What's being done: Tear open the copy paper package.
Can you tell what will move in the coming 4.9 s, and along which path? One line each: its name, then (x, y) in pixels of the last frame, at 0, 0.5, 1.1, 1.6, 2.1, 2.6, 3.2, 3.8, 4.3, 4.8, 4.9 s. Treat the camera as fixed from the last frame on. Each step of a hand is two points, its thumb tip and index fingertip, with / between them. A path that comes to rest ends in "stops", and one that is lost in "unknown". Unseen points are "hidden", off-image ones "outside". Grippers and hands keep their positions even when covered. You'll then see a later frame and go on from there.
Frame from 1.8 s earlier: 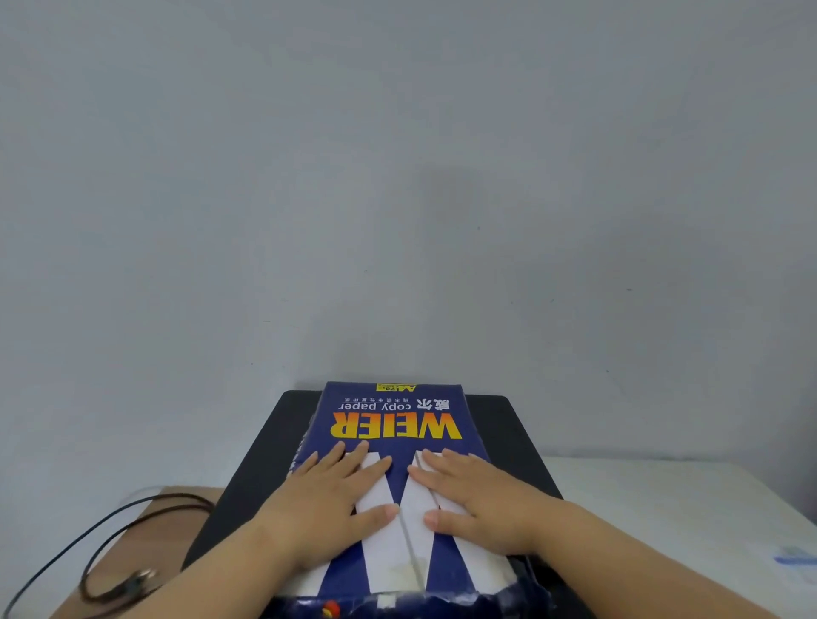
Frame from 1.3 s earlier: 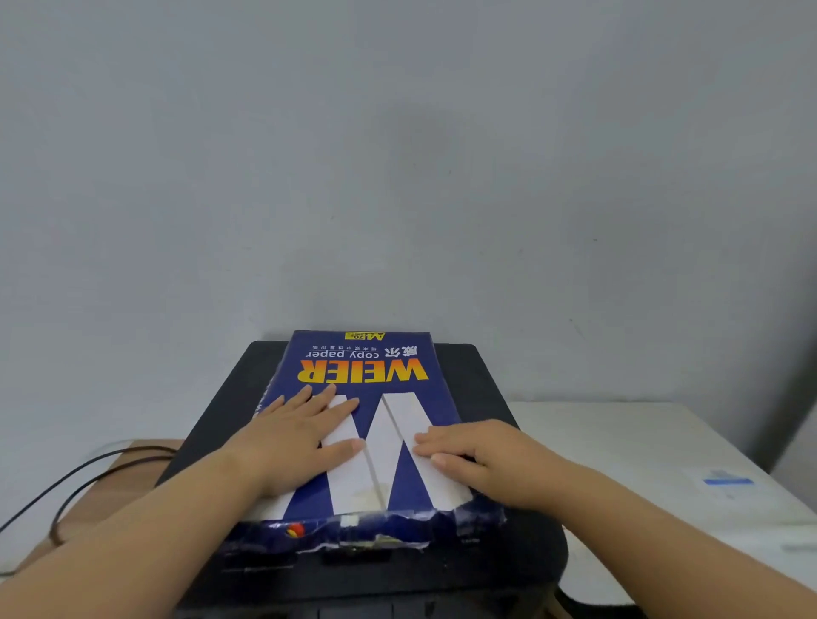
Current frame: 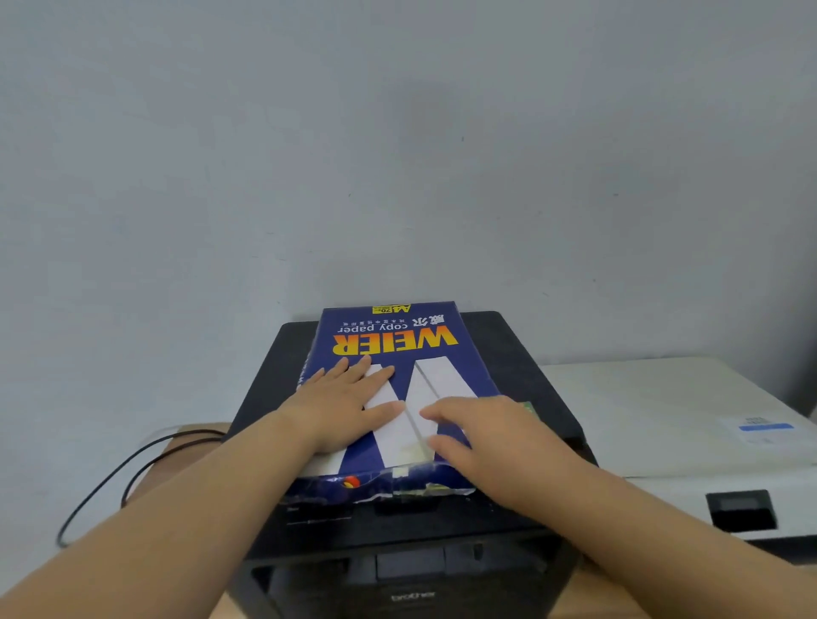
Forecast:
left hand: (399, 403)/(394, 362) (399, 402)/(394, 363) (391, 394)/(390, 361) (366, 394)/(374, 361) (363, 403)/(373, 361) (368, 398)/(374, 362) (366, 397)/(374, 362) (367, 394)/(373, 362) (366, 394)/(374, 361) (362, 395)/(372, 364) (352, 394)/(368, 367)
right hand: (426, 415)/(409, 388) (421, 442)/(408, 440) (427, 553)/(428, 578) (334, 436)/(332, 423) (326, 437)/(332, 428) (304, 513)/(313, 509) (314, 614)/(306, 593) (432, 587)/(439, 573) (422, 512)/(403, 451) (415, 489)/(403, 435) (425, 482)/(413, 424)

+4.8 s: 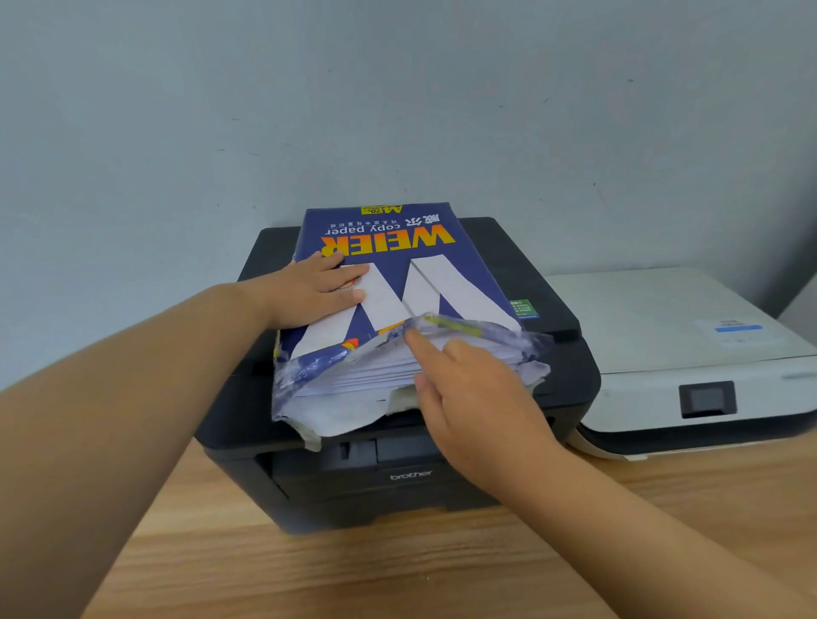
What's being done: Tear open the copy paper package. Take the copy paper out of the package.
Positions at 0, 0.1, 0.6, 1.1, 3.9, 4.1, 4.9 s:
stack of white copy paper: hidden hidden hidden hidden hidden (453, 546) (694, 457)
right hand: (419, 375)/(405, 325) (428, 369)/(414, 315) (423, 354)/(432, 344) (417, 348)/(421, 330) unknown

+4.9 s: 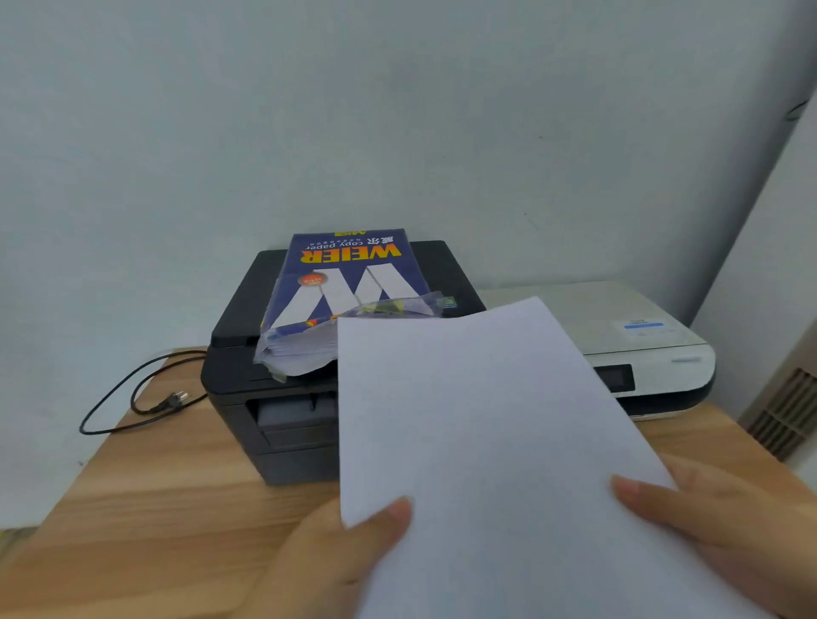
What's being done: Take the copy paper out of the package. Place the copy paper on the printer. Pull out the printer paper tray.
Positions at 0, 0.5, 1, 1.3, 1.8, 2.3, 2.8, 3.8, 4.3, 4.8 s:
stack of white copy paper: (520, 374) (608, 348) (614, 326) (598, 321) (584, 318) stops
white printer paper tray: hidden hidden hidden hidden hidden hidden (635, 407) (607, 421) stops

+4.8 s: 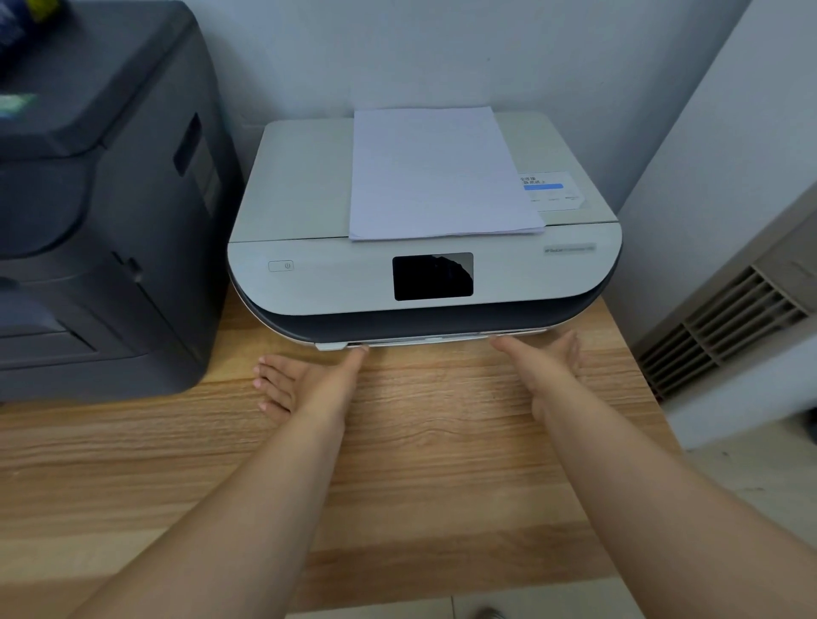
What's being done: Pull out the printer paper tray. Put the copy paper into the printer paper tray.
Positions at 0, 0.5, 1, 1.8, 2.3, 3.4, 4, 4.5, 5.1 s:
stack of white copy paper: (433, 171) (433, 171) (433, 171) (433, 171) (433, 171) (435, 170) (449, 231) (453, 249) (476, 383)
white printer paper tray: (428, 340) (430, 347) (436, 353) (456, 426) (462, 449) (463, 428) stops
left hand: (362, 343)/(260, 360) (358, 345)/(263, 355) (337, 360)/(260, 336) (333, 502)/(277, 396) (334, 544)/(279, 422) (348, 220)/(352, 229) (362, 305)/(379, 290) (376, 282)/(390, 292) (350, 453)/(380, 474)
right hand: (492, 333)/(575, 328) (498, 339)/(568, 322) (520, 350)/(579, 323) (563, 493)/(593, 373) (572, 526)/(610, 404) (539, 207)/(539, 211) (566, 295)/(554, 288) (546, 278)/(530, 291) (591, 461)/(562, 460)

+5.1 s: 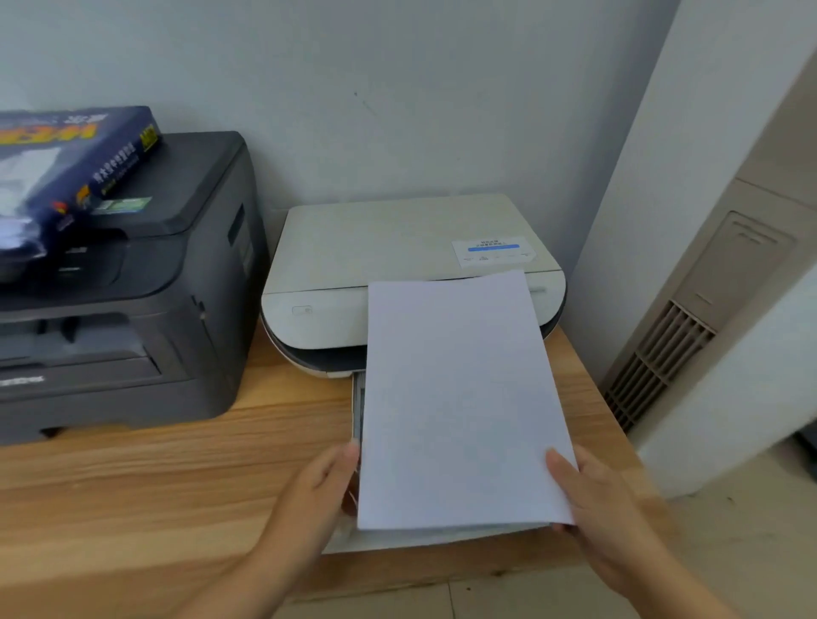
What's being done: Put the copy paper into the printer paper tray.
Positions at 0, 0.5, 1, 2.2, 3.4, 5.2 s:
stack of white copy paper: (456, 396) (479, 585) (485, 612) (479, 611) (479, 589) hidden
left hand: (356, 441)/(380, 459) (320, 517)/(299, 476) (321, 519)/(300, 477) (319, 521)/(297, 479) (319, 522)/(297, 479) (324, 498)/(307, 454)
right hand: (546, 448)/(525, 450) outside outside outside outside unknown

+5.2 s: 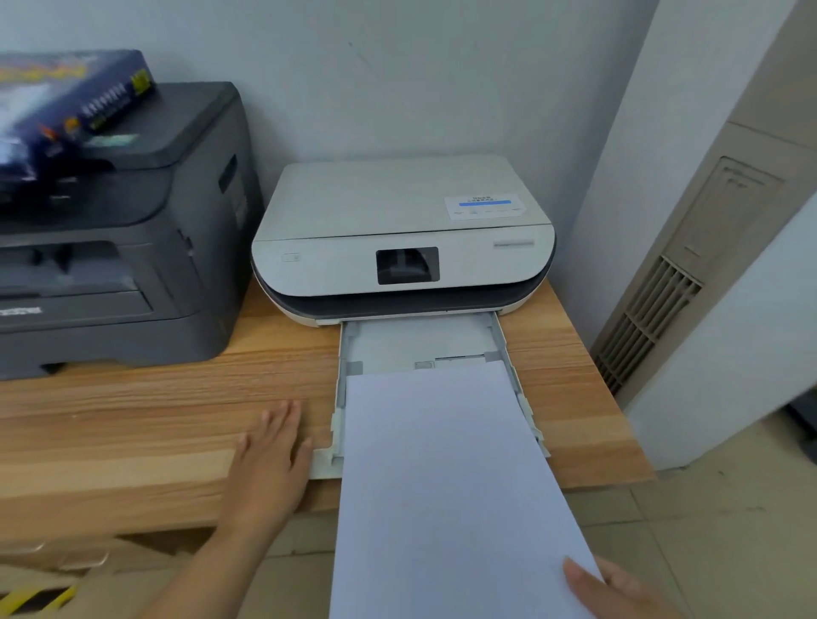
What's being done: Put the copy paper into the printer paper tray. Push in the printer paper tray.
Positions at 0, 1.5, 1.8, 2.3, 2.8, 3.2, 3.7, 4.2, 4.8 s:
stack of white copy paper: hidden (426, 411) (424, 390) (423, 370) stops
white printer paper tray: (424, 350) (424, 350) (424, 350) (424, 350) (424, 350) (424, 350) (424, 350) (402, 373) (399, 373)
left hand: (307, 430)/(292, 392) (294, 451)/(284, 403) (296, 450)/(287, 404) (296, 450)/(288, 405) (297, 448)/(288, 406) (296, 450)/(288, 409) (297, 450)/(291, 410) (355, 442)/(333, 371) (355, 436)/(345, 380)

